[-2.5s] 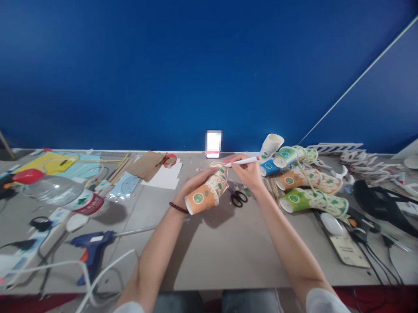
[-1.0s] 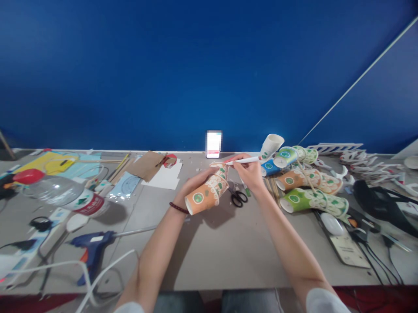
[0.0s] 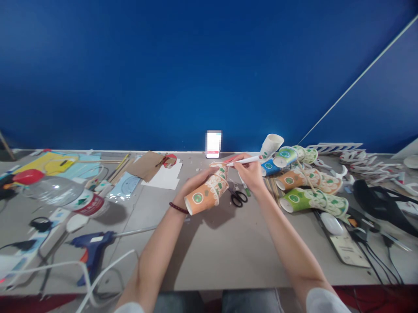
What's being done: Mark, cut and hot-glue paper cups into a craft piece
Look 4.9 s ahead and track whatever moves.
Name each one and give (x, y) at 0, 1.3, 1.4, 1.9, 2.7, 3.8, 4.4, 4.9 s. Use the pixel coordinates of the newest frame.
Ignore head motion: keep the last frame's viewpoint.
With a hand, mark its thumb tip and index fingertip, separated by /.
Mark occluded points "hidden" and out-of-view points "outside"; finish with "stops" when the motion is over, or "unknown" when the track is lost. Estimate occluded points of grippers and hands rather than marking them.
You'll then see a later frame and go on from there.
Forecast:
orange paper cup craft piece: (209, 190) (208, 190) (208, 190) (208, 190) (208, 190) (209, 189) (215, 187) (217, 187)
right hand: (235, 164)/(233, 165) (234, 163)/(233, 164) (235, 163)/(233, 164) (234, 162)/(233, 162) (234, 162)/(233, 162) (235, 161)/(235, 162) (237, 158)/(237, 158) (236, 155)/(237, 157)

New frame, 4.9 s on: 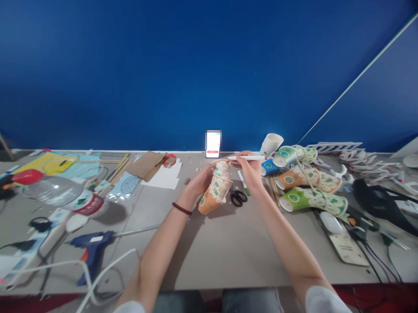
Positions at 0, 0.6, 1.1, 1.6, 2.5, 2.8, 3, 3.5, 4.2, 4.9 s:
orange paper cup craft piece: (217, 187) (215, 185) (209, 177) stops
white marker with pink tip: (248, 157) (245, 159) (239, 162) (235, 165) stops
left hand: (221, 163)/(229, 168) (223, 167)/(225, 162) (213, 160)/(214, 152) (213, 161)/(211, 154) (211, 159)/(213, 152) (212, 159)/(213, 152) (212, 160)/(213, 152) (213, 161)/(213, 155) stops
right hand: (236, 155)/(237, 157) (232, 158)/(233, 158) (226, 162)/(228, 163) (223, 167)/(223, 167) (225, 163)/(226, 164) (224, 165)/(224, 165) (224, 165)/(224, 165) (224, 168)/(225, 168) (224, 165)/(224, 165) (224, 168)/(225, 169)

